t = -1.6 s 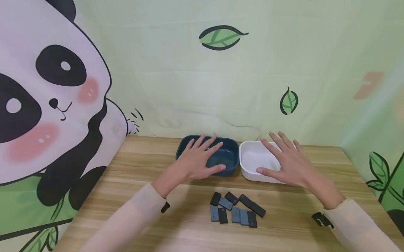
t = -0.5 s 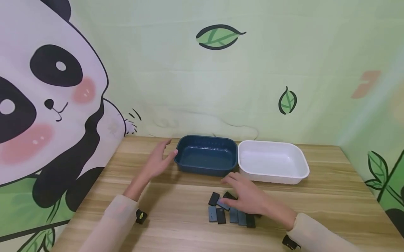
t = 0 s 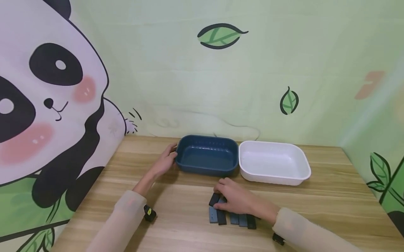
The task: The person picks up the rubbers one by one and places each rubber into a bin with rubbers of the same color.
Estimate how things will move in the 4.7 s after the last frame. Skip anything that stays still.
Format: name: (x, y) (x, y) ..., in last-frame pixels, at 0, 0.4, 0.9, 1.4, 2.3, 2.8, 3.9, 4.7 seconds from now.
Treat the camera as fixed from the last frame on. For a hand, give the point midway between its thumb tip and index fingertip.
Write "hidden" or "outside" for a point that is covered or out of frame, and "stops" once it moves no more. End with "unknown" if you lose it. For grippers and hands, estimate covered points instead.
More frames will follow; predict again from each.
black rubber: (214, 200) (214, 200) (212, 200) (211, 200) (212, 200) (208, 185) (199, 149) (201, 150)
right hand: (211, 193) (211, 194) (209, 193) (208, 194) (208, 193) (205, 180) (198, 147) (195, 148)

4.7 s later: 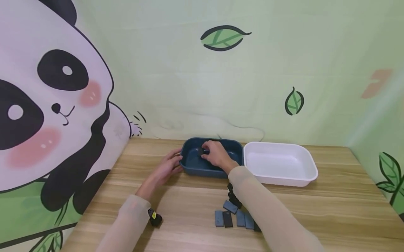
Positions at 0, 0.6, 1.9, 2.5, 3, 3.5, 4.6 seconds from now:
right hand: (200, 150) (200, 151) (200, 151) (200, 151) (199, 152) (200, 154) (232, 195)

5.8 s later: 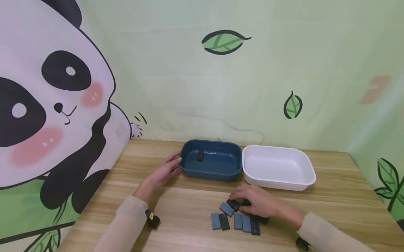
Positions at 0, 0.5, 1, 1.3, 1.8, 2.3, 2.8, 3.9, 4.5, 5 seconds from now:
black rubber: (233, 204) (233, 204) (233, 205) (232, 204) (231, 196) (219, 171) (212, 154) (210, 157) stops
right hand: (229, 198) (229, 198) (230, 198) (230, 198) (227, 190) (216, 168) (209, 152) stops

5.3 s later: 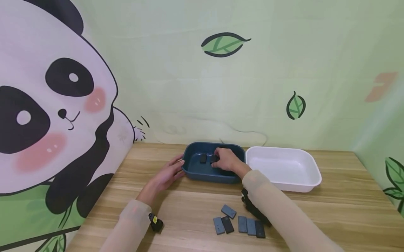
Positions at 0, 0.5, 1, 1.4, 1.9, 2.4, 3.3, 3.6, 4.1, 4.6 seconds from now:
black rubber: (252, 210) (252, 210) (252, 210) (252, 210) (252, 209) (252, 208) (252, 207) (252, 207) (251, 206) (243, 190)
right hand: (210, 157) (213, 157) (223, 168) (236, 195) (244, 203) (245, 202) (245, 201) (245, 201) (245, 200) (238, 185)

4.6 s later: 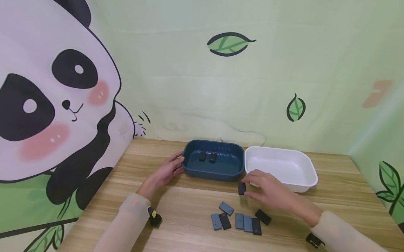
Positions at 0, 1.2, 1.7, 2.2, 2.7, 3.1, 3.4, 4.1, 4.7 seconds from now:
black rubber: (242, 188) (224, 156) stops
right hand: (237, 183) (219, 154) (220, 155) (220, 155) (220, 156) (220, 156) (220, 152) (234, 168) (224, 202)

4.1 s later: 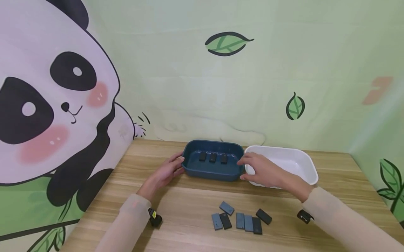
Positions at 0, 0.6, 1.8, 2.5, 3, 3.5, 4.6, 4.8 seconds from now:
black rubber: (225, 221) (225, 221) (225, 221) (225, 221) (224, 216) (216, 180) (203, 163) (203, 164)
right hand: (234, 167) (223, 202) (218, 215) (219, 215) (217, 209) (211, 177) (198, 160) (198, 161)

